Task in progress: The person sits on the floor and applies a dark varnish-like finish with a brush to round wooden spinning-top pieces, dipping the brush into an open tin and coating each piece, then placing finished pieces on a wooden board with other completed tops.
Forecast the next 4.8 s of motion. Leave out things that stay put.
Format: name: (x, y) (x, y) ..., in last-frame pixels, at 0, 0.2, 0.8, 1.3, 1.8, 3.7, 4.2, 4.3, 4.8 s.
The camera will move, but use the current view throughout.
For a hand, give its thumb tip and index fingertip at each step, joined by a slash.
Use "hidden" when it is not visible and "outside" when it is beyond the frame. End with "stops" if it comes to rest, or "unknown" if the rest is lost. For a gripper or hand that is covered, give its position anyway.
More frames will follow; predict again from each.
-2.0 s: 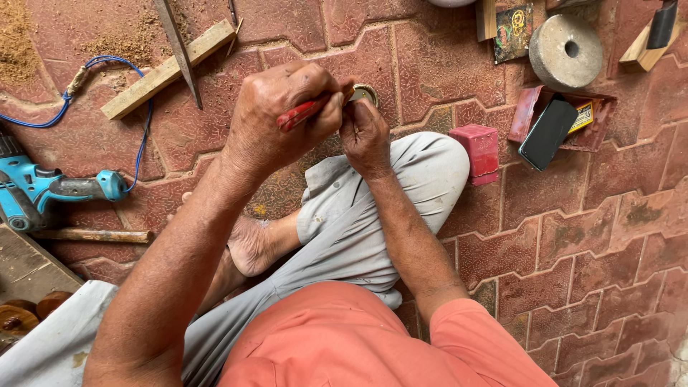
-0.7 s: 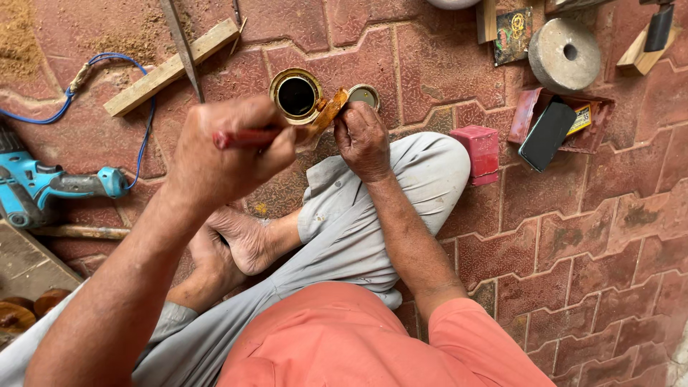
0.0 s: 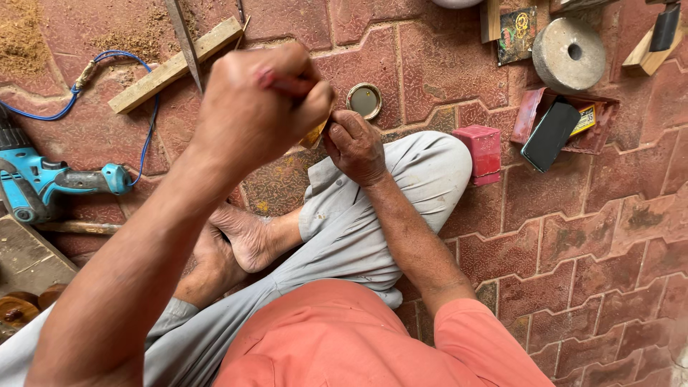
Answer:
red-handled paintbrush: (292, 88) (301, 107) (293, 74) (295, 91) (279, 123) (285, 74) stops
round wooden spinning top: (315, 133) (329, 110) (312, 130) (314, 136) (327, 117) (363, 89) (424, 113) (444, 122) (454, 143)
left hand: (326, 87)/(303, 91) (327, 104)/(303, 108) (315, 78)/(294, 77) (318, 91)/(296, 94) (305, 116)/(288, 115) (272, 127)/(284, 95) (283, 29)/outside (309, 19)/outside outside
right hand: (324, 132)/(329, 124) (326, 129)/(333, 123) (321, 138)/(325, 133) (323, 139)/(328, 134) (335, 127)/(338, 121) (383, 88)/(367, 61) (430, 122)/(427, 92) (451, 131)/(443, 107) (466, 145)/(453, 118)

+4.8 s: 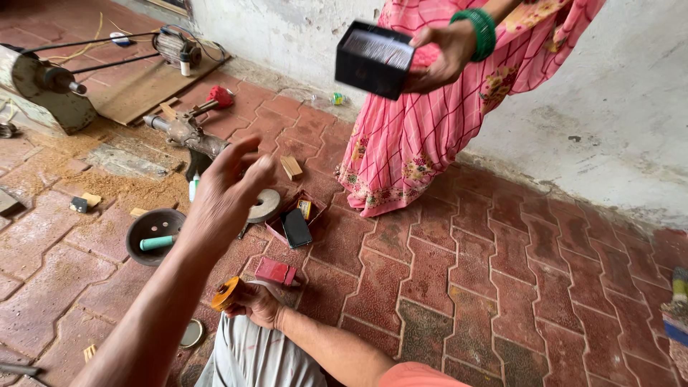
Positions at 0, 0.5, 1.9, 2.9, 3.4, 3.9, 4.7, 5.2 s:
round wooden spinning top: (226, 292) hidden (234, 291) (239, 264) (237, 270) (235, 272) (233, 272) (239, 263)
small black box of silver glitter: (374, 59) (331, 99) (221, 250) outside outside stops
left hand: (264, 161)/(253, 138) (295, 86)/(302, 86) (177, 262)/(184, 230) outside unknown
right hand: (227, 287)/(214, 286) (223, 288)/(211, 289) (240, 282)/(222, 277) (237, 264)/(236, 269) (236, 268)/(229, 269) (235, 268)/(229, 268) (242, 262)/(230, 267) (249, 257)/(236, 262)

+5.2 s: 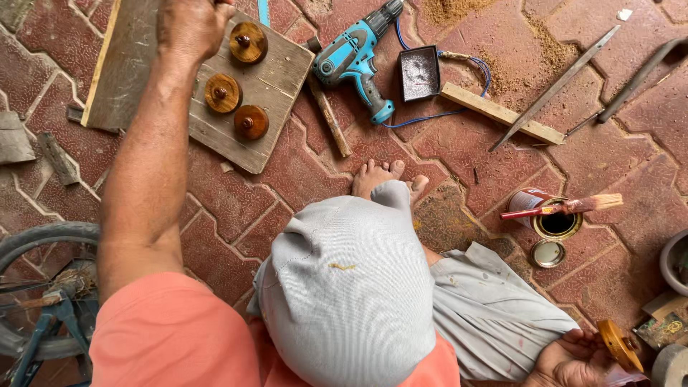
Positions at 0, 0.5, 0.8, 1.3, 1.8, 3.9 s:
right hand: (632, 377)/(619, 335) (631, 369)/(619, 336) (623, 362)/(619, 338) (631, 374)/(622, 336) (622, 361)/(618, 340) (617, 352)/(605, 338)

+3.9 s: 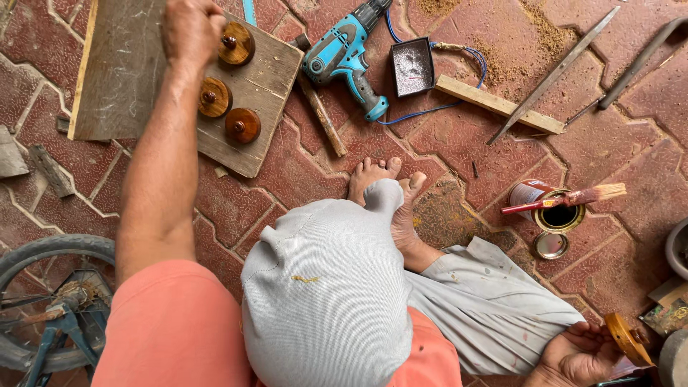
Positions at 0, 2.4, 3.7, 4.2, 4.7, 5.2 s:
right hand: (623, 341)/(611, 328) (619, 343)/(607, 336) (622, 344)/(610, 331) (629, 347)/(620, 324) (641, 356)/(632, 322) (635, 337)/(626, 320)

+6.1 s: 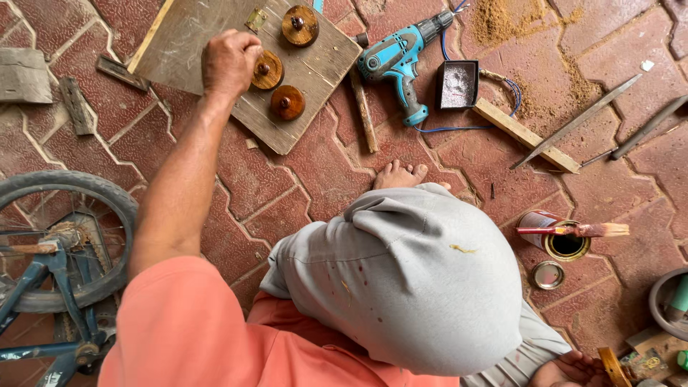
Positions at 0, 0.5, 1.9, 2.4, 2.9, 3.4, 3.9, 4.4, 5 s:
left hand: (254, 23)/(255, 29) (272, 5)/(273, 8) (256, 15)/(259, 15) (255, 44)/(254, 45) (294, 76)/(289, 77) (308, 64)/(308, 68) (288, 93)/(284, 91) (293, 65)/(291, 66) (293, 90)/(289, 88)
right hand: (618, 363)/(613, 347) (619, 363)/(615, 348) (616, 379)/(608, 361) (613, 373)/(607, 358) (615, 367)/(611, 354) (611, 373)/(610, 362) (610, 370)/(611, 362) (615, 367)/(605, 361) (616, 374)/(606, 364)

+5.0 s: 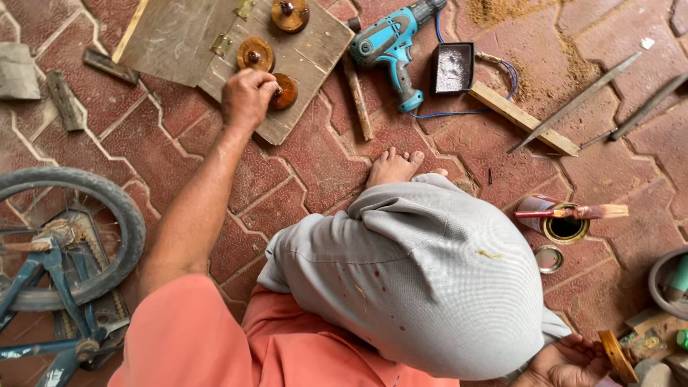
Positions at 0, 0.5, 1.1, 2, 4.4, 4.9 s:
left hand: (285, 77)/(281, 76) (281, 72)/(279, 72) (239, 11)/(242, 13) (240, 17)/(240, 18) unknown

